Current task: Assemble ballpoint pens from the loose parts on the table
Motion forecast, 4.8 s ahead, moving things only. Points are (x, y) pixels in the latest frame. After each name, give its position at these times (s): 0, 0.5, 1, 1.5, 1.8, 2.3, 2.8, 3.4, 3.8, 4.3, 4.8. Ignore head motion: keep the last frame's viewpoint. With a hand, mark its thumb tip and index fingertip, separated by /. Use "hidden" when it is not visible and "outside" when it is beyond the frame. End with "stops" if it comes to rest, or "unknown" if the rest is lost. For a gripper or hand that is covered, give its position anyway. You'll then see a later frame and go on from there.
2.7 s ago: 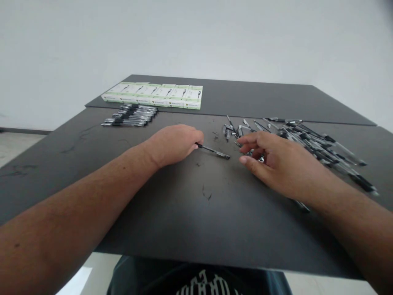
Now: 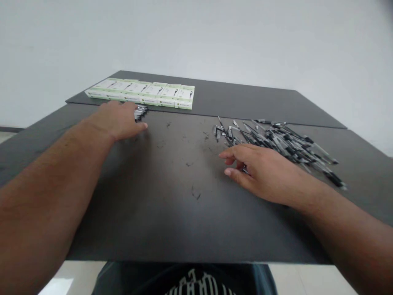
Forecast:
pen barrel with black grip: hidden hidden hidden hidden hidden hidden hidden hidden (247, 136) (243, 141) (241, 146)
right hand: (230, 167)/(221, 159) (259, 139)/(250, 133) (258, 147)/(252, 145) (261, 154)/(255, 154) (258, 157)/(252, 157) (255, 158)/(252, 157) (249, 157)/(250, 158) (252, 153)/(252, 154) (249, 141)/(242, 136) (249, 144)/(241, 146) (244, 151)/(235, 149)

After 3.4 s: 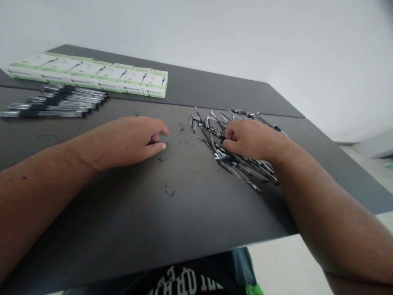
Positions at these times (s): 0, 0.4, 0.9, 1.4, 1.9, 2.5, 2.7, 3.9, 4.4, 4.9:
pen barrel with black grip: hidden (222, 127) (219, 132) (218, 137) (216, 140) (218, 136) (220, 133) (232, 124) (226, 133) (222, 136)
thin black ink refill: hidden hidden hidden hidden hidden hidden hidden (191, 124) (189, 130) (182, 126)
left hand: (163, 147)/(165, 136) (164, 147)/(166, 137) (163, 148)/(165, 138) (163, 148)/(165, 139) (163, 148)/(165, 140) (178, 149)/(179, 145) (179, 149)/(180, 146) (179, 132)/(176, 130) (183, 130)/(174, 127) (174, 118)/(167, 123)
right hand: (228, 144)/(229, 145) (224, 132)/(218, 127) (225, 135)/(217, 137) (220, 142)/(212, 141) (219, 145)/(207, 141) (217, 142)/(214, 143) (216, 139)/(217, 140) (218, 131)/(211, 129) (215, 138)/(208, 137) (213, 141)/(206, 139)

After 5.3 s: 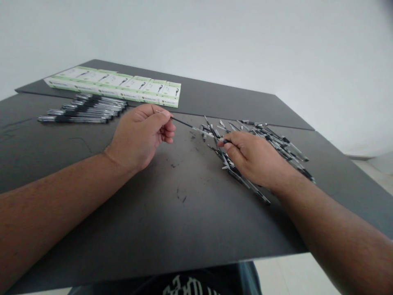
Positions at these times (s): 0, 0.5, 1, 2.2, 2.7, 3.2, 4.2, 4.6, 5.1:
pen barrel with black grip: (231, 143) (229, 145) (229, 146) (229, 146) (228, 147) (218, 158) (213, 160) (211, 159) (210, 156)
thin black ink refill: (187, 125) (190, 129) (191, 129) (190, 128) (197, 134) hidden hidden hidden hidden
left hand: (174, 115)/(169, 120) (176, 117)/(174, 123) (177, 118)/(174, 124) (180, 117)/(174, 124) (185, 125)/(180, 130) (199, 157)/(201, 157) (194, 159)/(193, 162) (193, 157)/(191, 160) (191, 155)/(190, 157)
right hand: (224, 145)/(220, 151) (222, 146)/(217, 151) (222, 147)/(218, 153) (222, 148)/(216, 152) (222, 149)/(214, 148) (216, 161)/(210, 159) (213, 163)/(204, 158) (220, 160)/(214, 159) (219, 160)/(214, 157)

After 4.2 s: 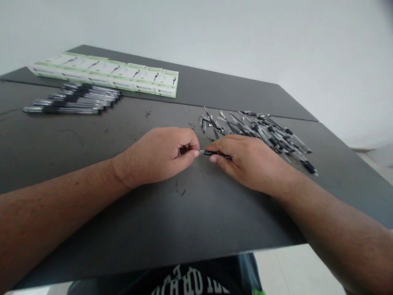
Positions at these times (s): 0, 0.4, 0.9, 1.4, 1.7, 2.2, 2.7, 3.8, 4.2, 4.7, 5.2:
right hand: (213, 156)/(203, 151) (220, 153)/(214, 152) (219, 153)/(213, 150) (218, 152)/(215, 151) (216, 153)/(215, 152) (214, 152)/(213, 155) (214, 153)/(213, 154) (212, 153)/(213, 157) (212, 153)/(213, 156) (212, 157)/(214, 154) (214, 155)/(213, 152)

